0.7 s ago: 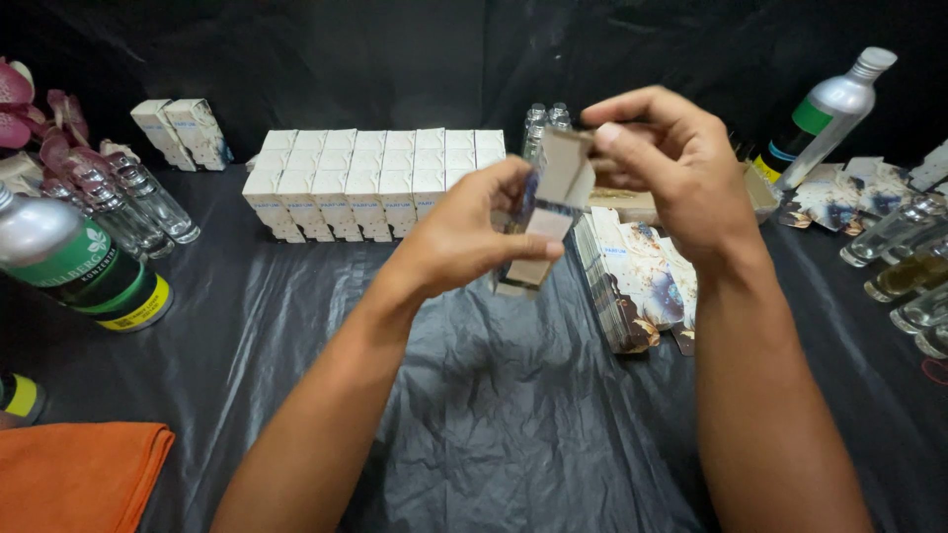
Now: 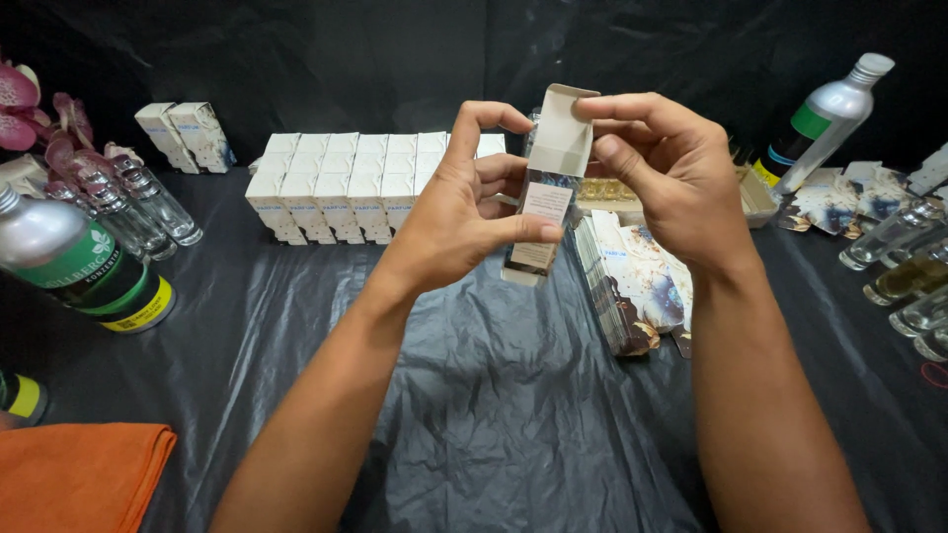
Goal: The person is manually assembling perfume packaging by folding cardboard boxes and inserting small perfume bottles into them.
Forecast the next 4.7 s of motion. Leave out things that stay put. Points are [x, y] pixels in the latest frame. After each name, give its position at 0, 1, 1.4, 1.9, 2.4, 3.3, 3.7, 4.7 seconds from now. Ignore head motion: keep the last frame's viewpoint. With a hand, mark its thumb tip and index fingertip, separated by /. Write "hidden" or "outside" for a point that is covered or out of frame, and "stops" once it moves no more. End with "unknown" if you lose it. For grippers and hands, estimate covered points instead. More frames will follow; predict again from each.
small printed cardboard perfume box: [542, 215] [545, 224] [542, 228] [539, 232] [522, 187] [532, 261] stops
small amber perfume bottle with black cap: hidden hidden hidden hidden hidden hidden [652, 172] [596, 144]
left hand: [564, 236]/[525, 137] [571, 241]/[553, 175] [569, 241]/[528, 171] [567, 240]/[543, 159] [531, 171]/[475, 137] [531, 281]/[529, 246] [535, 289]/[521, 255] [537, 285]/[528, 250]
right hand: [590, 148]/[581, 112] [602, 127]/[605, 103] [570, 168]/[570, 152] [573, 189]/[567, 177] [552, 234]/[552, 173] [626, 136]/[633, 124] [654, 166]/[642, 150] [622, 121]/[626, 104]

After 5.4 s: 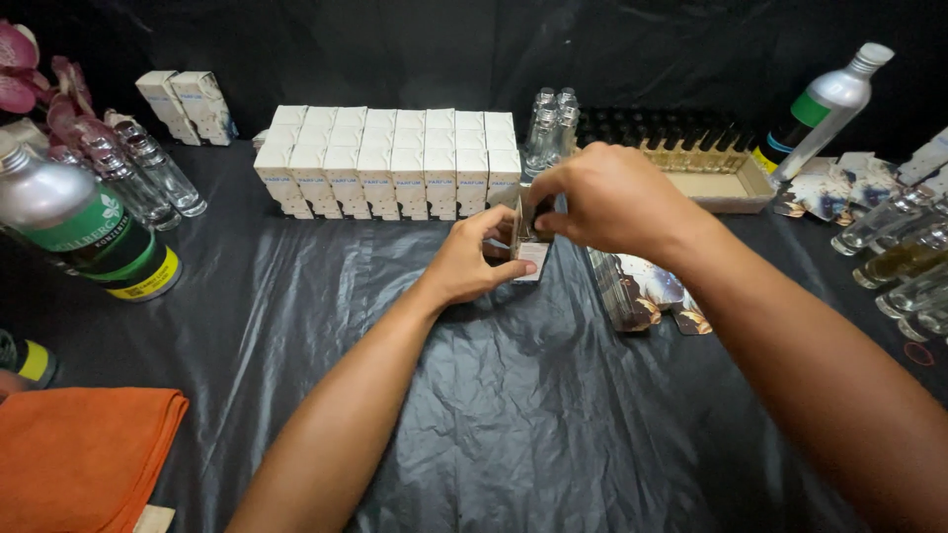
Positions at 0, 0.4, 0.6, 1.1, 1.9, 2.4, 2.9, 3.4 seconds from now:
small printed cardboard perfume box: [530, 253] [529, 256] [531, 257] [531, 248] [528, 246] [526, 244] [524, 243] [528, 234]
left hand: [537, 267]/[525, 229] [536, 269]/[524, 227] [536, 268]/[525, 227] [533, 265]/[512, 207] [532, 246]/[529, 214] [530, 245]/[511, 212] [531, 242]/[522, 213] [503, 224]/[510, 209]
right hand: [543, 223]/[539, 213] [536, 241]/[533, 243] [537, 238]/[531, 245] [554, 244]/[545, 214] [547, 191]/[539, 180] [537, 222]/[537, 216] [533, 223]/[538, 218] [528, 232]/[533, 212]

